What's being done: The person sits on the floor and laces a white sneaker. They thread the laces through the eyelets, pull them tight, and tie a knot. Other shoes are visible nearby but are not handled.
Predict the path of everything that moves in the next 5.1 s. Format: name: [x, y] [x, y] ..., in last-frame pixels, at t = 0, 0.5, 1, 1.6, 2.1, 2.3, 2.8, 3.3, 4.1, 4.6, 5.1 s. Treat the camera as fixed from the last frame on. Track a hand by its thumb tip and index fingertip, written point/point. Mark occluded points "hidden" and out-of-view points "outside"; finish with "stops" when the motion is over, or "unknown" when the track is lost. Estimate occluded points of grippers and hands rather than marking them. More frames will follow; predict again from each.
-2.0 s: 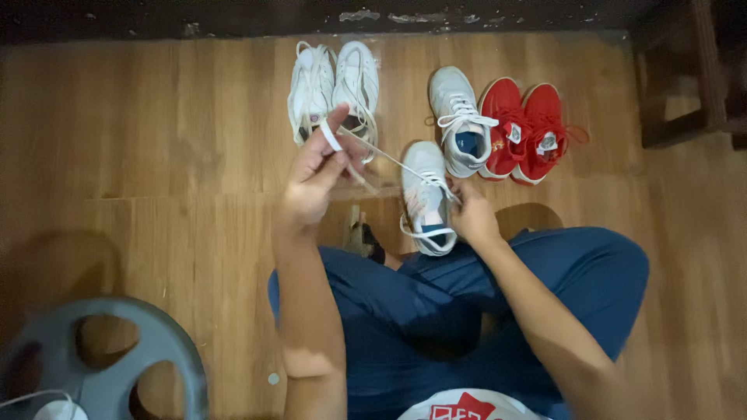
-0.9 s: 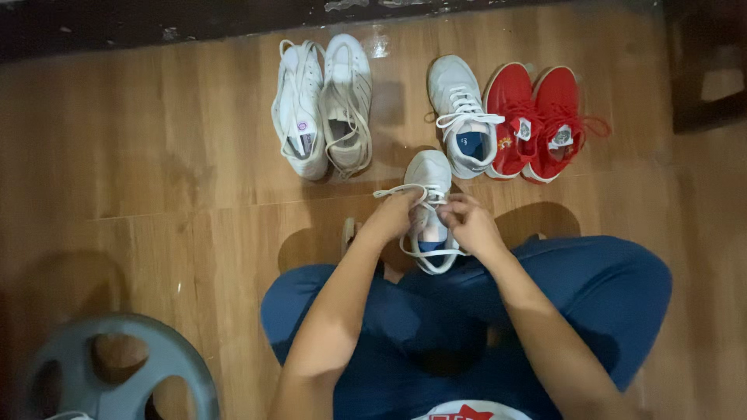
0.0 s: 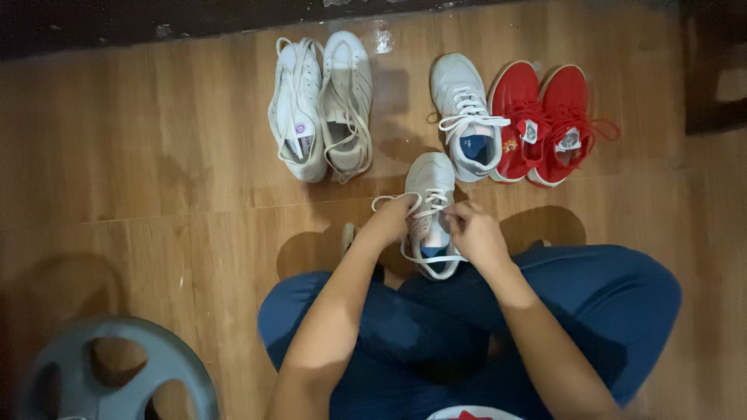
white shoelace: [425, 205] [427, 199] [428, 200] [429, 199] [429, 198] [429, 198] [430, 197] [429, 200] [457, 244] [468, 259] [461, 287]
left hand: [407, 221]/[416, 209] [420, 206]/[424, 181] [415, 201]/[420, 182] [416, 198]/[422, 183] [414, 197]/[422, 183] [414, 196]/[421, 182] [422, 200]/[429, 187] [427, 205]/[430, 187] [433, 203]/[431, 201] [441, 214]/[439, 203] [436, 220]/[437, 198]
right hand: [448, 219]/[445, 211] [443, 223]/[437, 211] [439, 220]/[438, 208] [439, 218]/[437, 208] [439, 218]/[437, 207] [438, 218]/[437, 207] [438, 220]/[437, 210] [435, 216]/[435, 210] [534, 255]/[533, 265] [551, 353]/[541, 351] outside

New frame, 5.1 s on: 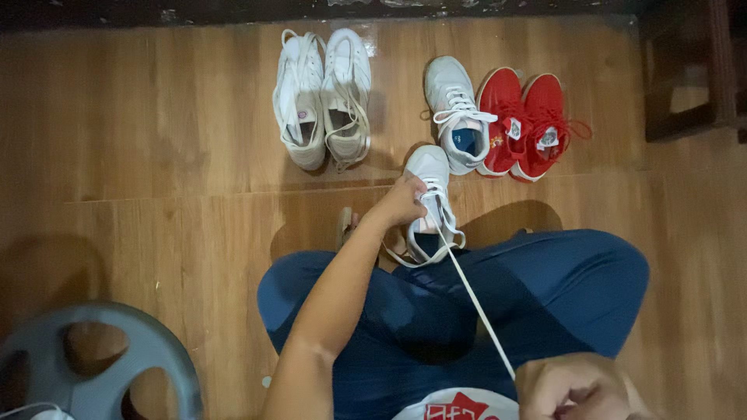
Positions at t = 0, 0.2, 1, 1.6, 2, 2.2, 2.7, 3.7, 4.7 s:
white shoelace: [454, 259] [449, 252] [478, 196] [446, 200] [437, 198] [437, 199] [436, 204] [431, 201] [438, 205]
left hand: [423, 211]/[424, 191] [423, 214]/[428, 198] [450, 209]/[442, 211] [432, 212]/[425, 208] [425, 214]/[426, 202] [426, 214]/[427, 200] [435, 213]/[434, 202] [408, 205]/[408, 204] [423, 198]/[423, 195]
right hand: outside [496, 372]/[509, 374] [618, 167]/[628, 185] [480, 195]/[477, 190] [451, 205]/[451, 200] [447, 207]/[449, 204] [443, 208]/[446, 204] [443, 217]/[450, 208] [449, 196]/[448, 198]

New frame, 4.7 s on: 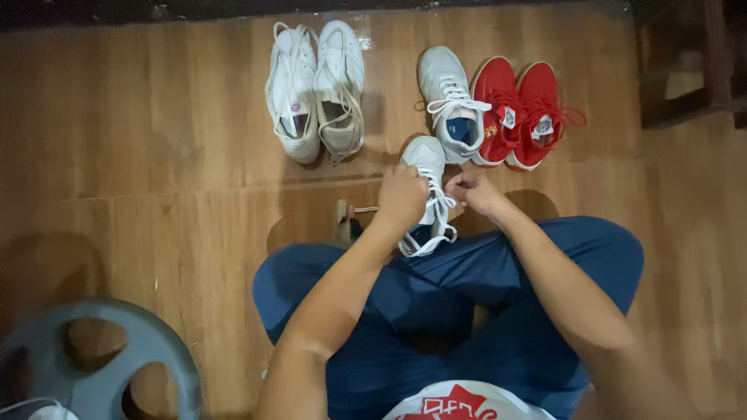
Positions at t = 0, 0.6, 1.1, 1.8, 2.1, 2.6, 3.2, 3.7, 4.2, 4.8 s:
white shoelace: [438, 198] [439, 198] [439, 187] [431, 196] [434, 199] [434, 204] [429, 192] [415, 189] [412, 195] [401, 175]
left hand: [422, 192]/[422, 188] [433, 198]/[431, 196] [436, 217]/[434, 216] [455, 249]/[451, 247] [457, 281]/[459, 281] [447, 258]/[442, 255] [447, 209]/[436, 205] [387, 174]/[380, 187] [392, 170]/[387, 170] [321, 137]/[327, 120]
right hand: [448, 189]/[448, 191] [448, 188]/[447, 190] [455, 177]/[460, 167] [437, 196]/[440, 184] [439, 206]/[440, 190] [443, 206]/[445, 199] [443, 205]/[443, 188] [444, 205]/[444, 188] [443, 202]/[437, 195] [445, 203]/[441, 200]

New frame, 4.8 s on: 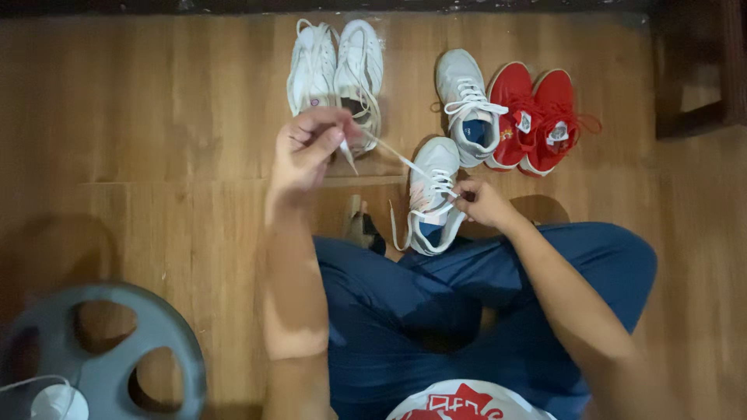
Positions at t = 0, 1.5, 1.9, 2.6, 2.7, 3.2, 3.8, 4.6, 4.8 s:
white shoelace: [416, 170] [429, 186] [429, 186] [430, 185] [430, 185] [451, 208] [468, 219] [486, 219] [484, 205]
left hand: [339, 130]/[345, 115] [427, 190]/[430, 181] [427, 193]/[430, 185] [433, 197]/[430, 181] [434, 202]/[433, 179] [430, 201]/[424, 155] [432, 207]/[431, 180] [455, 216]/[446, 214] [457, 218]/[454, 219]
right hand: [454, 203]/[451, 201] [445, 205]/[439, 191] [442, 206]/[437, 193] [434, 204]/[437, 194] [435, 207]/[435, 198] [502, 247]/[500, 247] [614, 266]/[603, 269] [630, 256]/[622, 254] [614, 211]/[617, 195]

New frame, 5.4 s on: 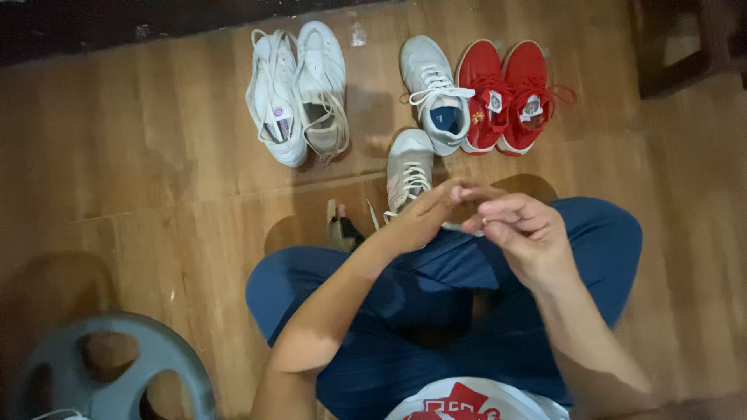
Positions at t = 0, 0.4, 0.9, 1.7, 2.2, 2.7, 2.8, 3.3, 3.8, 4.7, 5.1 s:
white sneaker with blue insole: [411, 181] [411, 181] [411, 181] [417, 183] [416, 183] [417, 183] [417, 183] [419, 185] [422, 185] [403, 197] [403, 197]
white shoelace: [420, 187] [416, 183] [436, 185] [431, 175] [428, 173] [431, 173] [432, 173] [455, 183] [475, 177] [444, 186] [416, 184]
left hand: [457, 191]/[475, 186] [443, 215]/[461, 216] [434, 172]/[434, 180] [432, 189]/[429, 191] [431, 188]/[428, 189] [438, 190]/[435, 193] [439, 191]/[436, 192] [420, 205]/[421, 171] [412, 197]/[415, 170] [362, 139]/[386, 138] [393, 155]/[416, 154]
right hand: [492, 229]/[487, 210] [449, 229]/[445, 220] [445, 184]/[446, 172] [448, 191]/[443, 186] [446, 192]/[441, 186] [451, 188]/[445, 187] [452, 189]/[447, 189] [569, 134]/[560, 143] [697, 123]/[673, 122] [636, 135]/[634, 135] [548, 147]/[555, 135]

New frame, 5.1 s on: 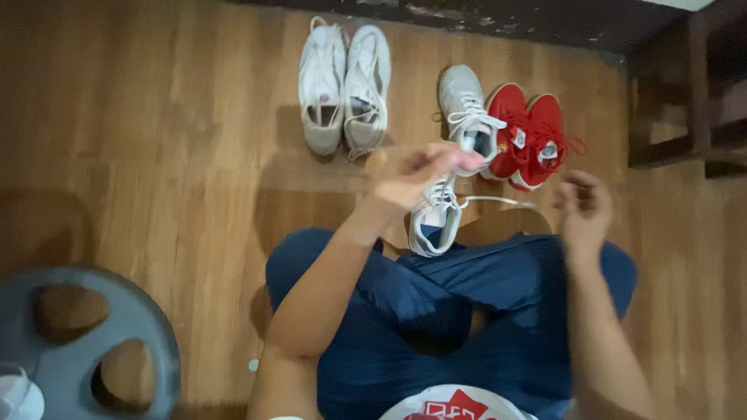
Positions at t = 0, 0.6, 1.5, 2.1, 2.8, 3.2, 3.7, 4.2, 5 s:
white shoelace: [446, 196] [465, 199] [436, 188] [435, 190] [408, 190] [432, 191] stops
left hand: [453, 160]/[473, 163] [446, 180]/[440, 173] [419, 204]/[417, 201] [419, 189]/[409, 199] [268, 99]/[274, 101] [411, 162]/[406, 153] [419, 207]/[411, 196] [411, 205]/[408, 199] [419, 213]/[411, 198]
right hand: [564, 183]/[571, 173] [628, 145]/[615, 141] [429, 204]/[434, 204] [433, 204]/[435, 203] [455, 194]/[446, 187] [438, 217]/[449, 198] [444, 213]/[454, 197] [435, 222]/[432, 208] [441, 218]/[443, 212]

